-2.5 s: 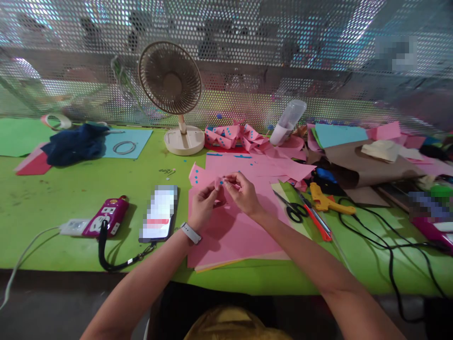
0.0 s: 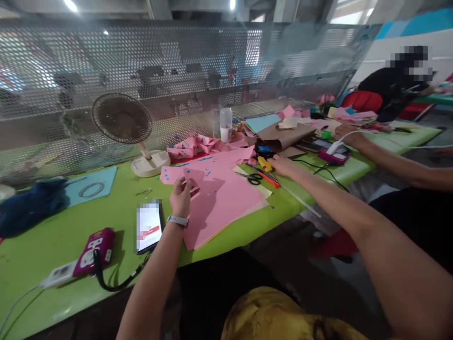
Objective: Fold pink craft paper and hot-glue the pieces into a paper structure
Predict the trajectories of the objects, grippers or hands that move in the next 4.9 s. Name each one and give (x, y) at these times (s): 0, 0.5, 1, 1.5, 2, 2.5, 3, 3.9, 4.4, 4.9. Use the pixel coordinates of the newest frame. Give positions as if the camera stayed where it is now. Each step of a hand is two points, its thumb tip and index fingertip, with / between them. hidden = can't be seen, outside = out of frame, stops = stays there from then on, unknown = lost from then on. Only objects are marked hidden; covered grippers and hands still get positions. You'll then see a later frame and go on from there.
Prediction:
yellow hot glue gun: (265, 164) (262, 144) (223, 169) (224, 172) (221, 177) (221, 176) (221, 175) (221, 174) (221, 175) (257, 163)
left hand: (193, 179)/(190, 177) (195, 180)/(190, 178) (196, 179)/(191, 178) (202, 181)/(200, 181) (203, 181)/(202, 181) (203, 181)/(202, 182) (204, 181)/(202, 181) (204, 181)/(202, 181) (204, 181)/(202, 180) (196, 179)/(194, 180)
right hand: (275, 169)/(269, 163) (259, 156)/(256, 155) (219, 180)/(217, 178) (218, 183)/(219, 183) (217, 189)/(219, 188) stops

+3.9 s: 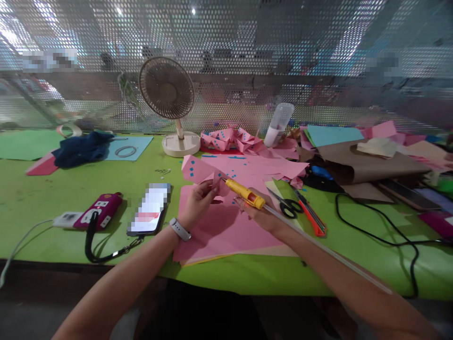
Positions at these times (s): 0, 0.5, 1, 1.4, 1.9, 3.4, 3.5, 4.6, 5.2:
folded pink paper with blue dots: (205, 172) (206, 173) (202, 172) (197, 171) (193, 171) (198, 171) (198, 171) (198, 172) (202, 176)
yellow hot glue gun: (246, 194) (244, 195) (310, 193) (338, 192) (327, 194) (321, 194) stops
left hand: (222, 188)/(221, 185) (222, 187)/(221, 184) (213, 182)/(211, 180) (209, 179)/(206, 177) (207, 178)/(203, 177) (208, 178)/(206, 177) (208, 178)/(206, 177) (208, 179)/(207, 178) (214, 183)/(212, 182)

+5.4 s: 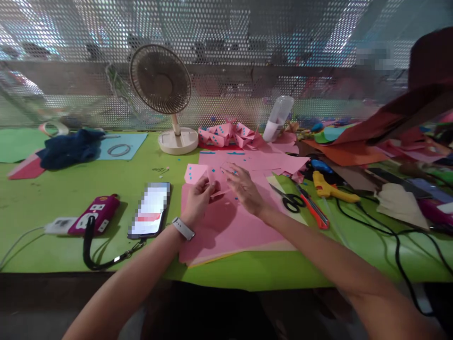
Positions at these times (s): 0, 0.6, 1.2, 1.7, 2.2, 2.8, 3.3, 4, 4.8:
left hand: (220, 182)/(217, 182) (222, 184)/(220, 180) (221, 183)/(219, 178) (220, 182)/(218, 178) (219, 182)/(217, 177) (220, 182)/(217, 177) (219, 182)/(217, 177) (226, 185)/(225, 184) (227, 186)/(226, 188)
right hand: (228, 180)/(220, 170) (221, 190)/(217, 173) stops

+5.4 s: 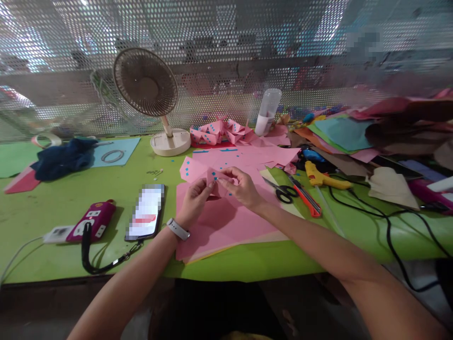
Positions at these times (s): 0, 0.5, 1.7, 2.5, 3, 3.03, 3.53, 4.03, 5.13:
small blue paper dot: (215, 178) (216, 179) (216, 180) (216, 181) (215, 181) (215, 181) (213, 183) (212, 185) (208, 171)
left hand: (218, 183)/(218, 187) (218, 184)/(217, 189) (219, 184)/(218, 189) (216, 184)/(217, 189) (218, 184)/(218, 188) (218, 184)/(217, 188) (216, 183)/(214, 191) (209, 180)/(214, 189) (211, 179)/(209, 180)
right hand: (219, 180)/(219, 177) (219, 180)/(220, 178) (219, 178)/(219, 179) (220, 179)/(220, 180) (220, 180)/(220, 180) (220, 179)/(220, 180) (218, 180)/(221, 185) (219, 181)/(222, 186) (225, 164)/(223, 166)

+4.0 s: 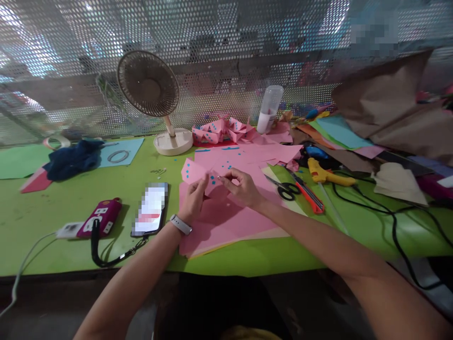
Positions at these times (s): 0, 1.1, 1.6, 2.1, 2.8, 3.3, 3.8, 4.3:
folded pink paper with blue dots: (204, 177) (203, 168) (194, 167) (190, 165) (196, 168) (192, 164) (195, 165) (196, 165)
yellow hot glue gun: (323, 174) (323, 174) (323, 174) (323, 174) (322, 173) (351, 149) (239, 182) (238, 185)
small blue paper dot: (213, 182) (210, 169) (202, 165) (198, 164) (205, 167) (203, 165) (205, 164) (207, 166)
left hand: (210, 177)/(215, 186) (212, 177)/(211, 178) (205, 171)/(203, 173) (205, 171)/(202, 173) (207, 175)/(206, 176) (207, 175)/(207, 175) (208, 176)/(208, 176) (210, 176)/(211, 175)
right hand: (220, 178)/(223, 184) (226, 161)/(224, 164) (264, 155)/(259, 155) (292, 170)/(286, 169) (331, 182)/(325, 168) (334, 165)/(342, 159) (226, 193)/(228, 189) (228, 197)/(228, 188)

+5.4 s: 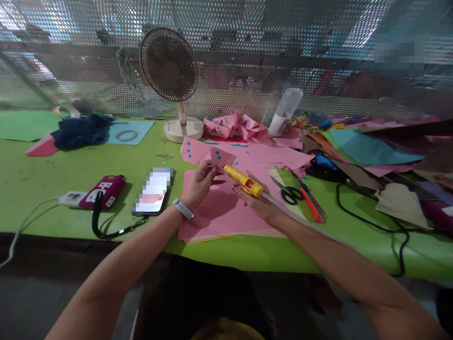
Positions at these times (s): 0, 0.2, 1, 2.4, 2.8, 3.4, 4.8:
folded pink paper with blue dots: (207, 154) (207, 154) (208, 154) (207, 155) (201, 154) (196, 154) (197, 155)
yellow hot glue gun: (243, 180) (243, 180) (243, 179) (264, 168) (386, 134) (329, 185) (325, 180)
small blue paper dot: (219, 157) (219, 157) (220, 157) (218, 157) (211, 153) (205, 152) (205, 154)
left hand: (220, 167)/(220, 167) (220, 167)/(220, 165) (220, 168)/(220, 167) (220, 167)/(219, 166) (214, 163)/(211, 164) (209, 161)/(204, 163) (209, 161)/(204, 165)
right hand: (233, 189)/(237, 187) (233, 188)/(235, 184) (234, 188)/(238, 186) (248, 175)/(251, 173) (342, 150)/(346, 145) (330, 192)/(327, 177) (231, 162)/(229, 162)

